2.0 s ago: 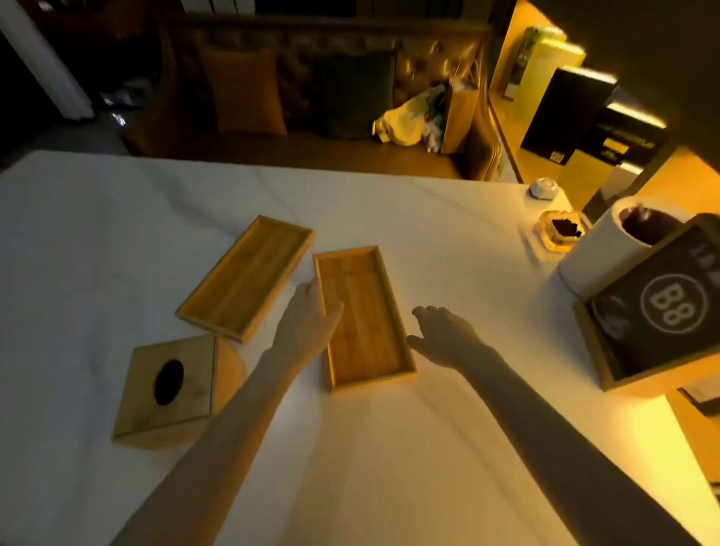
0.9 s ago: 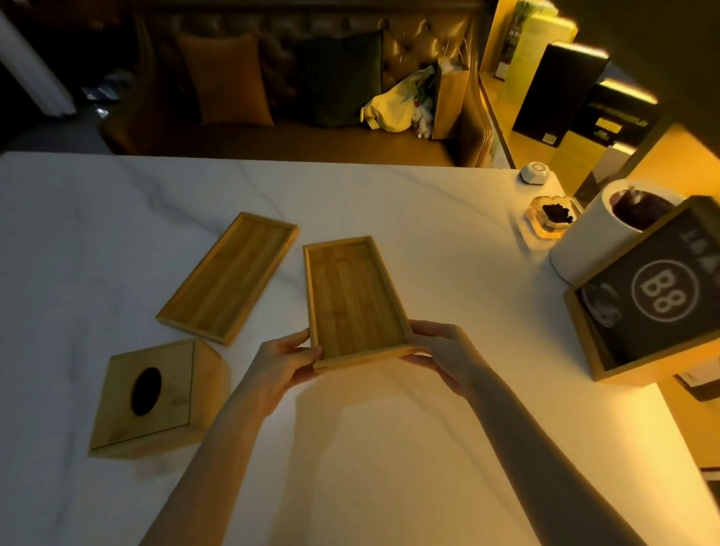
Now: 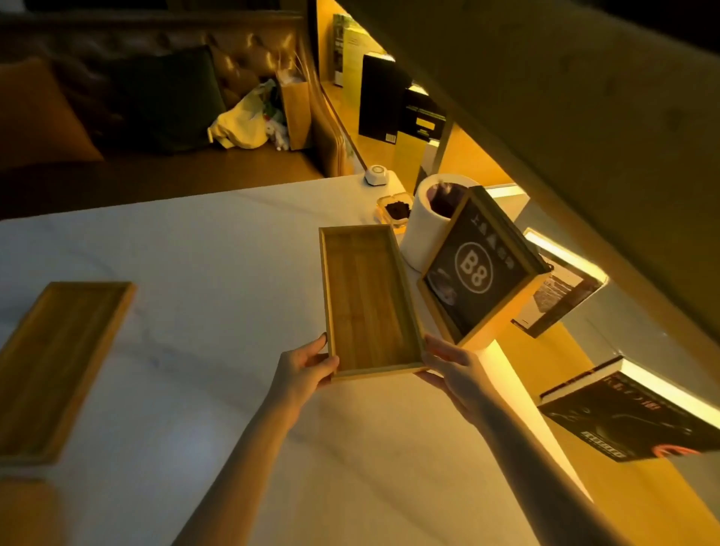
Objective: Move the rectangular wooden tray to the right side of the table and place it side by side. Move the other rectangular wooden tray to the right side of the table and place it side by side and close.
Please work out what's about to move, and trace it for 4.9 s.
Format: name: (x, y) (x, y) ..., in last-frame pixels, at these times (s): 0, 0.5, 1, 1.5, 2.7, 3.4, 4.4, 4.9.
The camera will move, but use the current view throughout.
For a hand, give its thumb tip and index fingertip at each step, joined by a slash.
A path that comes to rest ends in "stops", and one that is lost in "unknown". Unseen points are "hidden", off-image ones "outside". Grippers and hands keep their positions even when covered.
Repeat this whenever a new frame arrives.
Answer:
rectangular wooden tray: (370, 298) (380, 299) (383, 303) (382, 300) (392, 300) stops
rectangular wooden tray: (54, 366) (54, 366) (54, 366) (54, 366) (54, 366) (54, 366) (86, 365) (85, 367)
left hand: (336, 360)/(329, 338) (350, 350)/(340, 332) (357, 355)/(346, 336) (359, 351)/(347, 333) (393, 386)/(373, 349) (352, 360)/(348, 370) outside outside
right hand: (418, 350)/(413, 337) (422, 343)/(421, 334) (433, 345)/(431, 336) (435, 349)/(431, 334) (427, 375)/(431, 357) (384, 345)/(389, 346) (81, 407)/(102, 366) (33, 433)/(75, 390)

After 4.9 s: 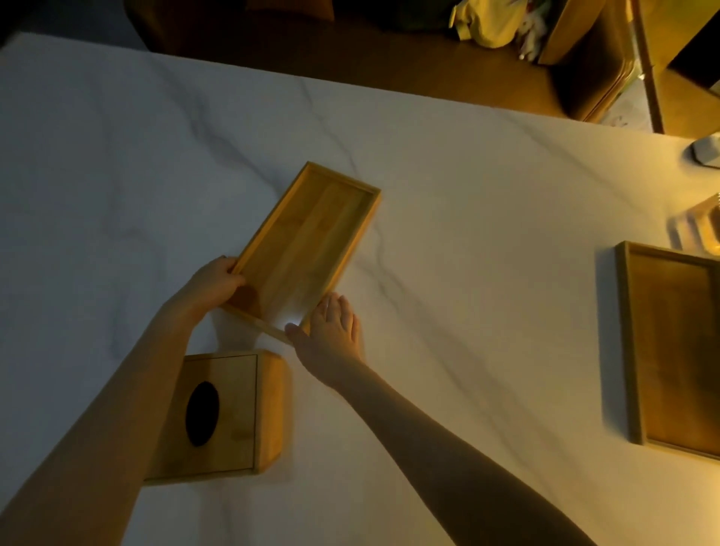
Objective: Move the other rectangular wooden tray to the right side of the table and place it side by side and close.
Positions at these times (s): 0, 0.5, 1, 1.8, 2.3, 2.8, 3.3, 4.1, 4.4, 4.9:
rectangular wooden tray: (302, 250) (327, 260) (509, 305) (625, 343) (604, 332) (588, 327) (592, 334) (603, 342) (608, 346) (601, 343)
left hand: (248, 278)/(255, 270) (255, 275)/(268, 259) (384, 305)/(387, 264) (510, 354)/(509, 324) (504, 353)/(498, 323) (499, 355)/(488, 324) (541, 432)/(492, 374) (574, 465)/(518, 388) (576, 466)/(529, 392) (566, 468)/(538, 402)
right hand: (291, 318)/(319, 287) (358, 310)/(351, 291) (508, 372)/(504, 323) (612, 415)/(601, 381) (609, 406)/(596, 380) (608, 403)/(592, 388) (565, 445)/(561, 417) (587, 462)/(596, 421) (608, 487)/(618, 428) (636, 501)/(629, 432)

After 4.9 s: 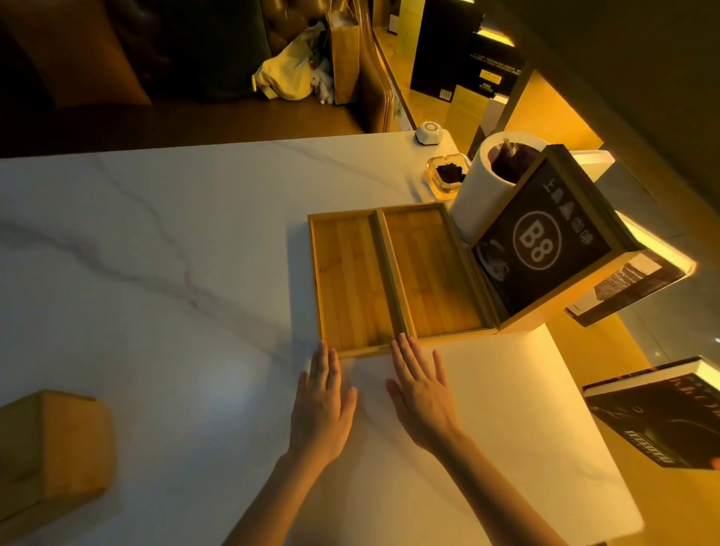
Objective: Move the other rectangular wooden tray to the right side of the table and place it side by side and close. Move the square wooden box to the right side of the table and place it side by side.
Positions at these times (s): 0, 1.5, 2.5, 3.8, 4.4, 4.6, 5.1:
square wooden tissue box: (45, 458) (49, 446) (116, 387) (456, 386) (469, 406) (470, 405) (475, 404)
left hand: (358, 383)/(333, 344) outside (0, 458)/(12, 455) (441, 400)/(427, 406) (465, 422)/(455, 428) (459, 422)/(445, 410) (480, 458)/(458, 410)
right hand: (389, 379)/(394, 337) (62, 407)/(65, 377) (89, 396)/(107, 336) (512, 425)/(555, 387) (526, 443)/(564, 409) (535, 452)/(569, 412) (526, 477)/(561, 426)

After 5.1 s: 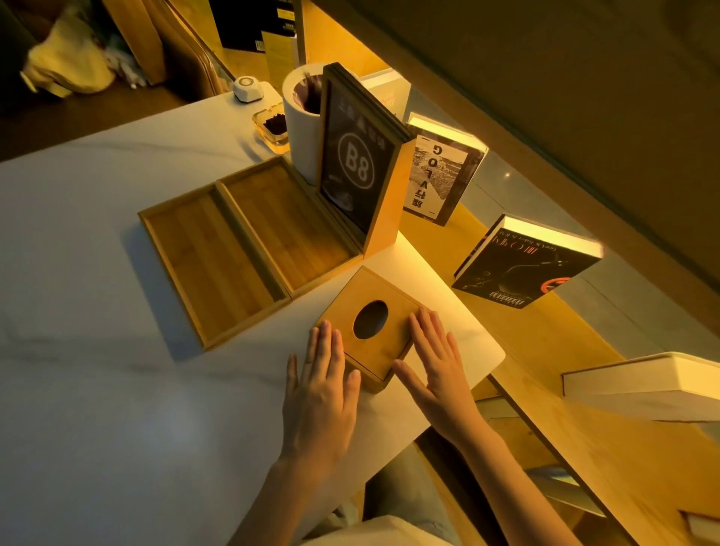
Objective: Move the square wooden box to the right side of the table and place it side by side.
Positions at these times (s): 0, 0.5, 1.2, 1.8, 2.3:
square wooden tissue box: (369, 325) (373, 326) (383, 306) (400, 265) (404, 257)
left hand: (357, 363)/(337, 335) (349, 353)/(336, 312) (375, 340)/(342, 290) (392, 297)/(365, 250) (399, 287)/(370, 242)
right hand: (392, 360)/(414, 308) (384, 366)/(420, 320) (374, 353)/(415, 308) (389, 302)/(429, 266) (396, 293)/(431, 256)

